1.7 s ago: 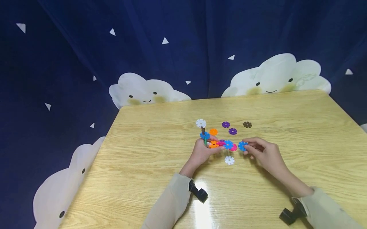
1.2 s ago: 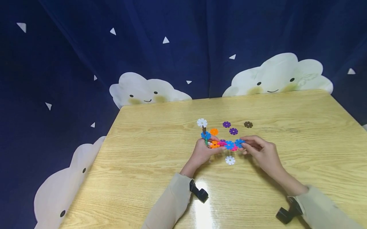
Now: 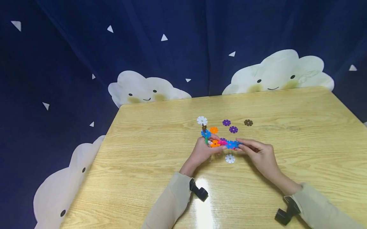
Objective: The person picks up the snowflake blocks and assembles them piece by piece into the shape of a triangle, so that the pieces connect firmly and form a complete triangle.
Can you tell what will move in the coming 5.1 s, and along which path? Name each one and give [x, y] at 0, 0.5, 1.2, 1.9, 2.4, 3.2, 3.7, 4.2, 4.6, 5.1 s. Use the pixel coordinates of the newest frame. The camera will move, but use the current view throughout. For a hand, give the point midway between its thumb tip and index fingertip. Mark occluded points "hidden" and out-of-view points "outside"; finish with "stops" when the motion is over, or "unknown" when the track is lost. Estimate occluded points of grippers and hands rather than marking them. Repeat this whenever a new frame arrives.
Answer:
multicolored snowflake block assembly: [215, 142] [215, 140] [209, 136] [204, 136] [203, 135] [204, 136] [205, 138] [206, 140] [207, 138] [210, 139]
blue snowflake block: [236, 144] [236, 142] [230, 139] [225, 137] [225, 138] [226, 138] [227, 140] [227, 141] [229, 138] [233, 141]
pink snowflake block: [234, 147] [234, 147] [234, 147] [232, 145] [237, 144] [235, 139] [234, 141] [234, 141] [236, 139] [240, 142]
left hand: [224, 145] [222, 140] [231, 145] [226, 141] [225, 141] [226, 142] [228, 144] [229, 145] [223, 143] [195, 118]
right hand: [240, 145] [240, 141] [234, 139] [235, 141] [238, 143] [238, 137] [235, 138] [235, 137] [238, 136] [242, 138]

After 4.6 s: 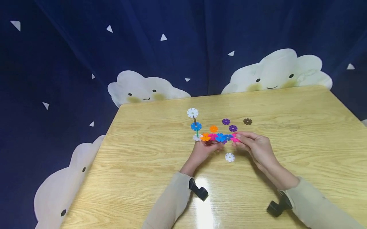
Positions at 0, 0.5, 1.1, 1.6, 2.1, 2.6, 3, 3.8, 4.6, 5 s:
multicolored snowflake block assembly: [206, 137] [210, 138] [210, 143] [206, 142] [209, 147] [214, 152] [217, 154] [221, 156] stops
blue snowflake block: [228, 137] [232, 140] [231, 143] [227, 142] [231, 150] [235, 158] [238, 161] [243, 164] [242, 162] [243, 160]
pink snowflake block: [235, 137] [239, 140] [239, 143] [235, 142] [239, 150] [243, 160] [246, 164] [252, 168] [250, 166] [251, 162]
white snowflake block: [229, 157] [229, 157] [229, 157] [229, 157] [241, 144] [233, 131] [228, 132] [225, 132] [222, 133] [220, 131]
left hand: [222, 142] [194, 117] [199, 117] [194, 116] [200, 119] [210, 124] [214, 126] [219, 128] stops
right hand: [236, 135] [241, 137] [240, 139] [232, 154] [241, 145] [234, 130] [230, 129] [229, 128] [224, 128] [245, 119]

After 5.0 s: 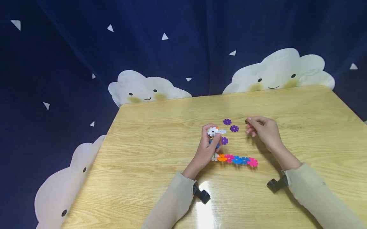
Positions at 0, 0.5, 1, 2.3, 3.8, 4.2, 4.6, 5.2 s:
brown snowflake block: [247, 122] [249, 121] [247, 125] [227, 130] [222, 128] stops
right hand: [247, 119] [251, 121] [249, 123] [231, 129] [240, 120] [242, 125] [237, 127] [241, 125]

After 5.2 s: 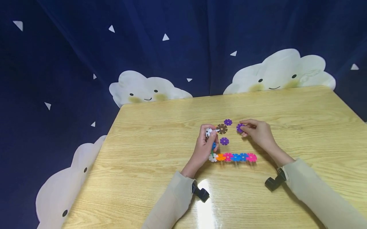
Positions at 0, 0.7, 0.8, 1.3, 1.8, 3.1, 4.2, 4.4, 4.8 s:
purple snowflake block: [241, 128] [238, 128] [236, 128] [232, 131] [231, 131] [227, 129] stops
purple snowflake block: [228, 122] [228, 122] [228, 122] [228, 122] [228, 122] [228, 122] [232, 124] [236, 125] [239, 126]
right hand: [242, 126] [242, 126] [240, 127] [237, 132] [237, 133] [236, 126] [233, 124] [236, 125] [240, 123]

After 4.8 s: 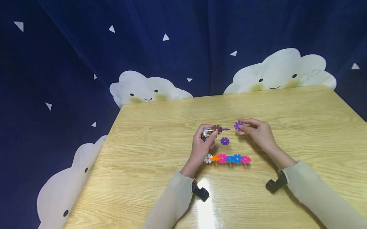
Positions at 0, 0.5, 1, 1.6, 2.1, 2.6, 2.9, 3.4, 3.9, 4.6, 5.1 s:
blue snowflake block: [237, 158] [238, 158] [238, 158] [236, 156] [232, 153] [233, 154] [232, 154] [231, 154] [231, 155] [235, 154] [236, 154]
pink snowflake block: [246, 159] [246, 159] [247, 158] [245, 155] [241, 153] [241, 154] [240, 154] [239, 154] [239, 155] [244, 154] [244, 154]
white snowflake block: [210, 130] [210, 131] [209, 132] [206, 129] stops
brown snowflake block: [217, 129] [217, 129] [216, 129] [212, 127] stops
purple snowflake block: [225, 129] [225, 129] [224, 131] [220, 128] stops
purple snowflake block: [239, 126] [235, 128] [233, 130] [228, 128] stops
purple snowflake block: [225, 141] [225, 141] [225, 141] [225, 141] [225, 141] [228, 139] [234, 134] [236, 125] [234, 128] stops
right hand: [240, 123] [238, 126] [234, 129] [234, 125] [229, 134] [228, 140] [234, 131] [237, 123] stops

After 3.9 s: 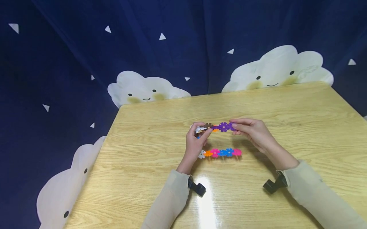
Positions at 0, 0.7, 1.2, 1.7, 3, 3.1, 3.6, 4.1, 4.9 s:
multicolored snowflake block assembly: [209, 152] [212, 152] [212, 152] [211, 152] [216, 149] [217, 150] [229, 153] [228, 154] [226, 150]
blue snowflake block: [229, 153] [234, 152] [234, 152] [233, 154] [237, 147] [240, 149] [247, 146] [241, 142] [240, 132]
pink snowflake block: [237, 153] [242, 152] [242, 152] [242, 155] [246, 146] [248, 148] [254, 142] [245, 137] [245, 127]
white snowflake block: [202, 128] [202, 130] [202, 129] [203, 129] [204, 125] [205, 126] hidden hidden [198, 137]
brown snowflake block: [209, 126] [208, 127] [208, 127] [210, 127] [208, 124] [210, 124] [216, 130] [210, 131] [201, 132]
purple snowflake block: [216, 127] [216, 127] [216, 127] [217, 128] [216, 121] [218, 122] [222, 126] [217, 131] [203, 124]
purple snowflake block: [224, 127] [224, 128] [224, 126] [226, 126] [223, 120] [225, 119] [228, 121] [221, 125] [206, 116]
purple snowflake block: [232, 127] [233, 127] [233, 126] [235, 126] [233, 118] [235, 117] [238, 117] [229, 118] [210, 108]
left hand: [211, 128] [211, 129] [210, 127] [212, 129] [205, 122] [206, 121] [217, 125] [219, 124] [204, 116]
right hand: [233, 123] [233, 124] [232, 122] [235, 121] [235, 117] [236, 116] [238, 116] [229, 118] [231, 117]

